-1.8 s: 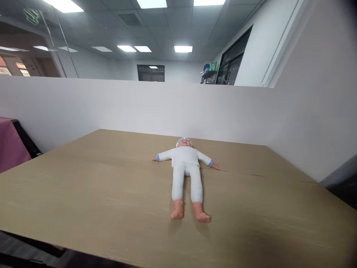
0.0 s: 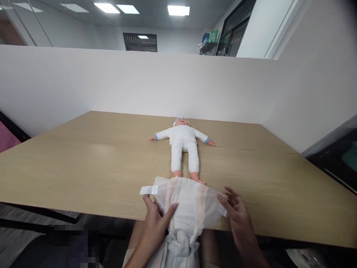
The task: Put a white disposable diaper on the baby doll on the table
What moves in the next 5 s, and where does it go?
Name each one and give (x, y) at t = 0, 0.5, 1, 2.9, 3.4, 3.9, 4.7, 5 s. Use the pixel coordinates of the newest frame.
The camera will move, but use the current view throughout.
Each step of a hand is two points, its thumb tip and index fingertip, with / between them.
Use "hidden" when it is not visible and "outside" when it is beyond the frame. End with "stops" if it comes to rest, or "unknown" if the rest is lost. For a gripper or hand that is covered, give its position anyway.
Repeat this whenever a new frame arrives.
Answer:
white disposable diaper: (183, 220) (180, 220) (180, 224) (181, 158) stops
baby doll in white outfit: (184, 141) (184, 141) (184, 141) (181, 129) (181, 140) stops
left hand: (176, 202)/(158, 197) (168, 198)/(151, 188) (168, 170)/(186, 161) (188, 144)/(194, 134) (160, 167)/(176, 162) (165, 166)/(176, 167) (172, 168)/(175, 166) (172, 163)/(173, 161)
right hand: (220, 195)/(223, 188) (180, 215)/(178, 194) (185, 215)/(176, 191) (189, 146)/(189, 133) (201, 163)/(194, 163) (206, 164)/(195, 166) (196, 170)/(190, 163) (196, 170)/(191, 164)

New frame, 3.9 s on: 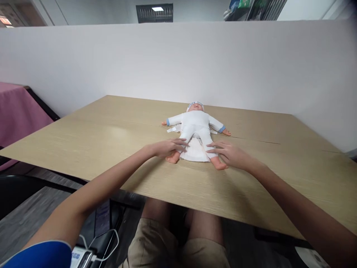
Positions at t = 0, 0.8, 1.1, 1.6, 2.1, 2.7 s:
white disposable diaper: (195, 148) (195, 147) (195, 147) (199, 134) (194, 134) (194, 137)
left hand: (176, 152)/(187, 154) (183, 154)/(186, 152) (183, 149)/(185, 147) (187, 124)/(186, 125) (186, 119)/(186, 122) (190, 119)/(192, 118)
right hand: (220, 153)/(208, 154) (207, 159)/(202, 151) (209, 158)/(203, 152) (212, 130)/(209, 129) (203, 121)/(202, 126) (214, 136)/(218, 139)

